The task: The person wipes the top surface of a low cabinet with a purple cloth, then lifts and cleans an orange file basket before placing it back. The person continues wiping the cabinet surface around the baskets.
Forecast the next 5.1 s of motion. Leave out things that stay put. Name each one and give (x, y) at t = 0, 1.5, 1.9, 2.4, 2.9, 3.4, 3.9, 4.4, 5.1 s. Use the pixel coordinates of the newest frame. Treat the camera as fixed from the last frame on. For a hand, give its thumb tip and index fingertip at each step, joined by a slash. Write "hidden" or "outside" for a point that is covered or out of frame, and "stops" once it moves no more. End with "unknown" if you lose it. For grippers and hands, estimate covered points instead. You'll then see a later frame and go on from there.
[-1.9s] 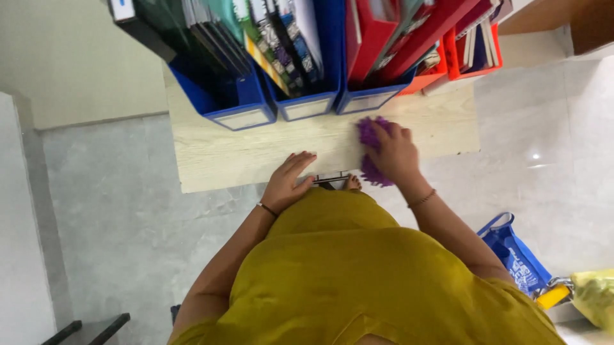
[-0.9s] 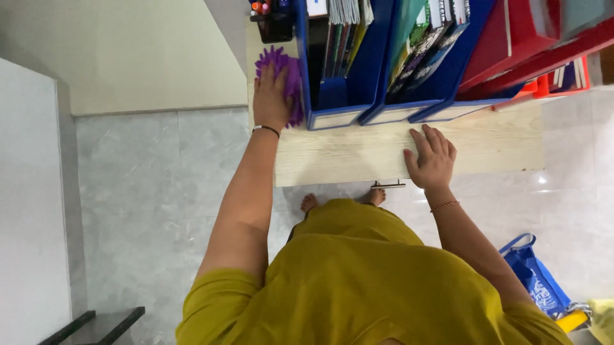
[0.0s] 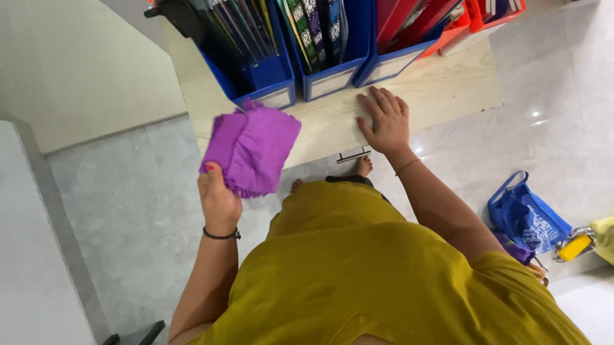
purple chenille cleaning cloth: (251, 149) (253, 151) (312, 142) (391, 101) (494, 61) (494, 51) (493, 41) (493, 32) (311, 140)
left hand: (204, 171)/(227, 179) (262, 167)/(233, 146) (252, 169)/(222, 145) (300, 150)/(270, 127) (331, 113)/(296, 102) (333, 108)/(299, 107) (328, 112)/(301, 101) (327, 118)/(301, 103) (322, 155)/(321, 134)
right hand: (357, 119)/(360, 96) (308, 167)/(300, 145) (305, 168)/(296, 139) (365, 126)/(375, 97) (492, 75)/(488, 67) outside outside (486, 38)/(482, 30) (334, 121)/(321, 110)

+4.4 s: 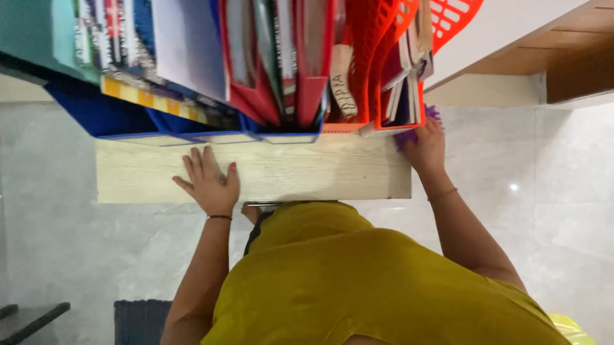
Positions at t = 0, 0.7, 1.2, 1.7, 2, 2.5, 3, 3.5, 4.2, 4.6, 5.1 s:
purple chenille cleaning cloth: (415, 129) (202, 186) (126, 106) (133, 116) (116, 94) (152, 174) (329, 174) (439, 138) (413, 151) (399, 157) (194, 183)
left hand: (235, 165)/(207, 146) (215, 202)/(215, 184) (144, 122)/(128, 102) (149, 133)/(136, 117) (132, 111)/(116, 95) (168, 192)/(159, 175) (329, 179)/(338, 160) (324, 169)/(330, 152) (275, 176)/(270, 162) (266, 186)/(267, 174) (216, 209)/(211, 178)
right hand: (409, 133)/(406, 124) (222, 177)/(216, 161) (277, 178)/(282, 157) (274, 177)/(279, 155) (274, 177)/(279, 156) (272, 177)/(276, 155) (307, 204)/(314, 174) (440, 144)/(454, 127) (416, 74)/(413, 64) (399, 169)/(400, 153) (199, 200)/(188, 173)

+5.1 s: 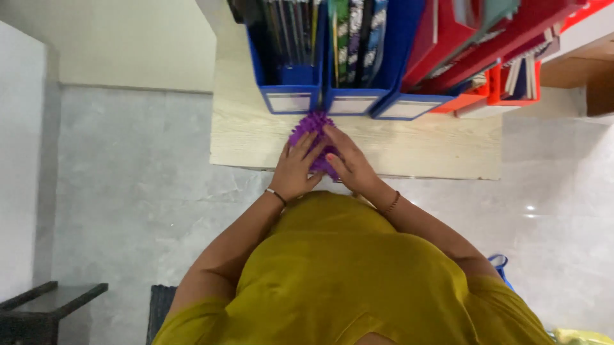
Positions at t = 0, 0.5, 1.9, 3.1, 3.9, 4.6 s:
purple chenille cleaning cloth: (316, 142) (240, 115) (251, 77) (414, 147) (464, 134) (503, 125)
left hand: (322, 173)/(326, 141) (249, 131)/(233, 118) (260, 93)/(249, 68) (326, 161)/(301, 126) (363, 152)/(342, 120) (364, 152)/(343, 121)
right hand: (329, 155)/(324, 127) (370, 149)/(382, 131) (373, 146)/(382, 129) (399, 166)/(407, 141) (504, 70)/(506, 58) (498, 101)/(499, 94)

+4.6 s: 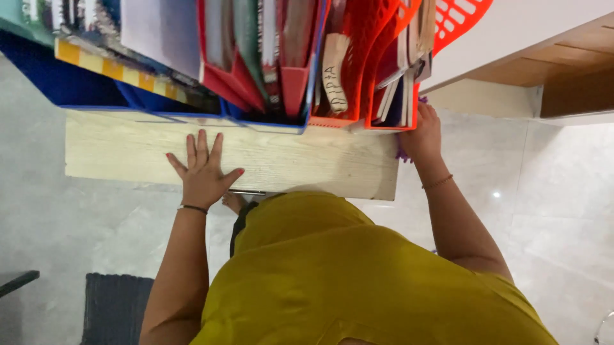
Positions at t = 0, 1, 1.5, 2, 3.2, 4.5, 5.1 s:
purple chenille cleaning cloth: (405, 144) (118, 149) (108, 58) (91, 48) (329, 157) (425, 82) (340, 165)
left hand: (242, 171)/(220, 134) (134, 165)/(131, 145) (126, 72)/(125, 53) (116, 59)/(101, 34) (327, 180)/(336, 159) (286, 191)/(266, 157) (265, 204)/(261, 161)
right hand: (402, 117)/(403, 110) (237, 162)/(238, 144) (240, 164)/(248, 145) (240, 163)/(249, 144) (302, 210)/(313, 159) (421, 80)/(421, 76) (327, 185)/(339, 160)

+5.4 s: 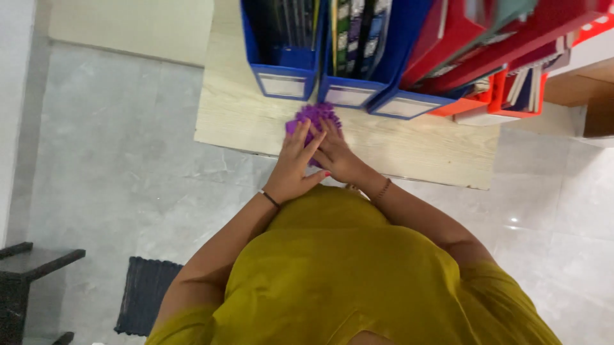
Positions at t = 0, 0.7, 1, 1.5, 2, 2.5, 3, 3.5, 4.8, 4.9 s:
purple chenille cleaning cloth: (316, 127) (249, 50) (236, 37) (280, 136) (384, 141) (500, 130) (501, 128) (502, 127) (265, 128) (284, 131)
left hand: (330, 171)/(326, 133) (242, 71)/(245, 43) (237, 53)/(232, 28) (271, 158)/(273, 130) (359, 165)/(370, 135) (401, 163)/(389, 127) (401, 163)/(390, 128) (392, 170)/(389, 133) (266, 136)/(267, 143) (280, 125)/(288, 134)
right hand: (307, 150)/(301, 124) (338, 146)/(346, 124) (336, 145)/(345, 123) (327, 147)/(341, 121) (382, 165)/(383, 137) (500, 140)/(501, 125) (504, 52)/(505, 44) (502, 134)/(503, 119) (409, 180)/(411, 162) (418, 176)/(420, 158)

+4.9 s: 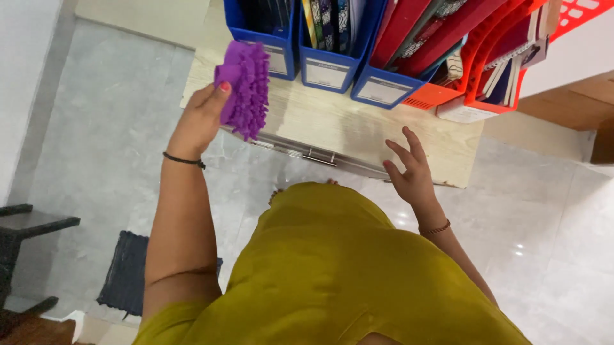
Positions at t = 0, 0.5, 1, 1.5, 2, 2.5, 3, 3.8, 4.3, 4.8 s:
purple chenille cleaning cloth: (244, 89) (248, 94) (195, 62) (229, 12) (228, 5) (218, 61) (286, 102) (403, 129) (461, 143) (473, 126)
left hand: (237, 80)/(250, 96) (254, 104)/(245, 85) (213, 83)/(193, 53) (229, 35)/(242, 8) (228, 28)/(237, 2) (230, 88)/(225, 59) (308, 129)/(283, 102) (279, 106)/(283, 93) (271, 99)/(270, 79) (294, 96)/(293, 86)
right hand: (386, 160)/(387, 141) (394, 147)/(391, 131) (361, 126)/(361, 111) (371, 118)/(370, 107) (371, 118)/(369, 106) (372, 116)/(373, 106) (373, 156)/(376, 139) (376, 140)/(384, 132) (446, 146)/(446, 140) (467, 136)/(464, 134)

